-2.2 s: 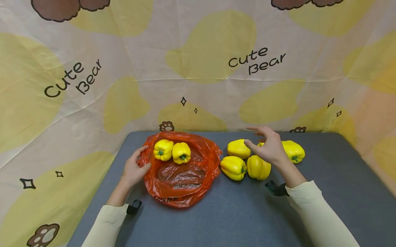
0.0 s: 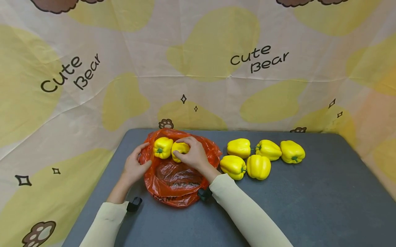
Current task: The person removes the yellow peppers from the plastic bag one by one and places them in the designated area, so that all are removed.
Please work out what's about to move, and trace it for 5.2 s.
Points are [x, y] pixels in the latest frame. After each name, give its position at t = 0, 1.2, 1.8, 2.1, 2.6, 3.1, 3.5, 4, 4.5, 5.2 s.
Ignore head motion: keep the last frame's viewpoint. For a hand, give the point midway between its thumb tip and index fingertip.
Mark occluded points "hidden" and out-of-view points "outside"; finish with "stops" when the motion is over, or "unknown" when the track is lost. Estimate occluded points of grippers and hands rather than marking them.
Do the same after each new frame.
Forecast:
yellow bell pepper: [180, 152] [180, 151] [180, 150] [180, 151] [179, 150] [180, 150] [181, 149] [184, 151] [187, 152] [197, 153]
right hand: [172, 148] [173, 150] [173, 150] [172, 151] [172, 151] [173, 150] [174, 149] [177, 150] [178, 152] [190, 152]

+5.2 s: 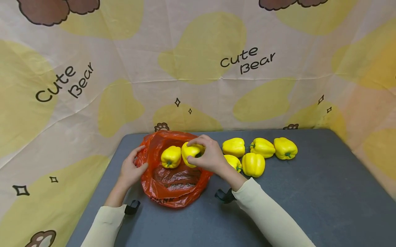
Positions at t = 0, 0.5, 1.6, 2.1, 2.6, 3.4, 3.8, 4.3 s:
yellow bell pepper: [192, 154] [204, 152] [241, 148] [257, 149] [272, 154] [278, 158] [277, 160] [276, 163]
right hand: [185, 153] [198, 151] [238, 146] [256, 147] [269, 152] [275, 156] [274, 158] [273, 160]

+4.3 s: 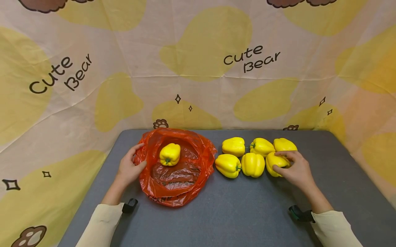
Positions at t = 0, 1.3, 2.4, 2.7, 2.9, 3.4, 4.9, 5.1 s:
right hand: [273, 161] [271, 164] [260, 151] [252, 148] [247, 146] [226, 141] [168, 146] [166, 149]

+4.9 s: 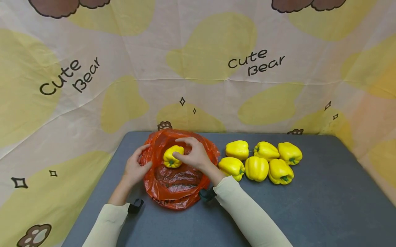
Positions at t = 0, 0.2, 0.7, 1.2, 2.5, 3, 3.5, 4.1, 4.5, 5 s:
yellow bell pepper: [173, 156] [174, 157] [173, 157] [173, 157] [173, 159] [173, 158] [175, 156] [184, 155] [193, 157] [206, 160]
right hand: [172, 148] [169, 151] [167, 155] [167, 155] [169, 156] [169, 155] [173, 153] [181, 154] [191, 157] [205, 161]

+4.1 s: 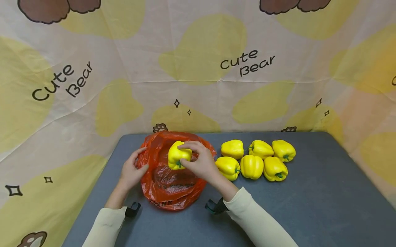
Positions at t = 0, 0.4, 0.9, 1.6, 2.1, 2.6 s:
yellow bell pepper: [179, 156] [189, 157] [201, 160] [218, 173] [223, 185] [223, 191]
right hand: [177, 154] [186, 157] [200, 160] [218, 174] [223, 186] [222, 191]

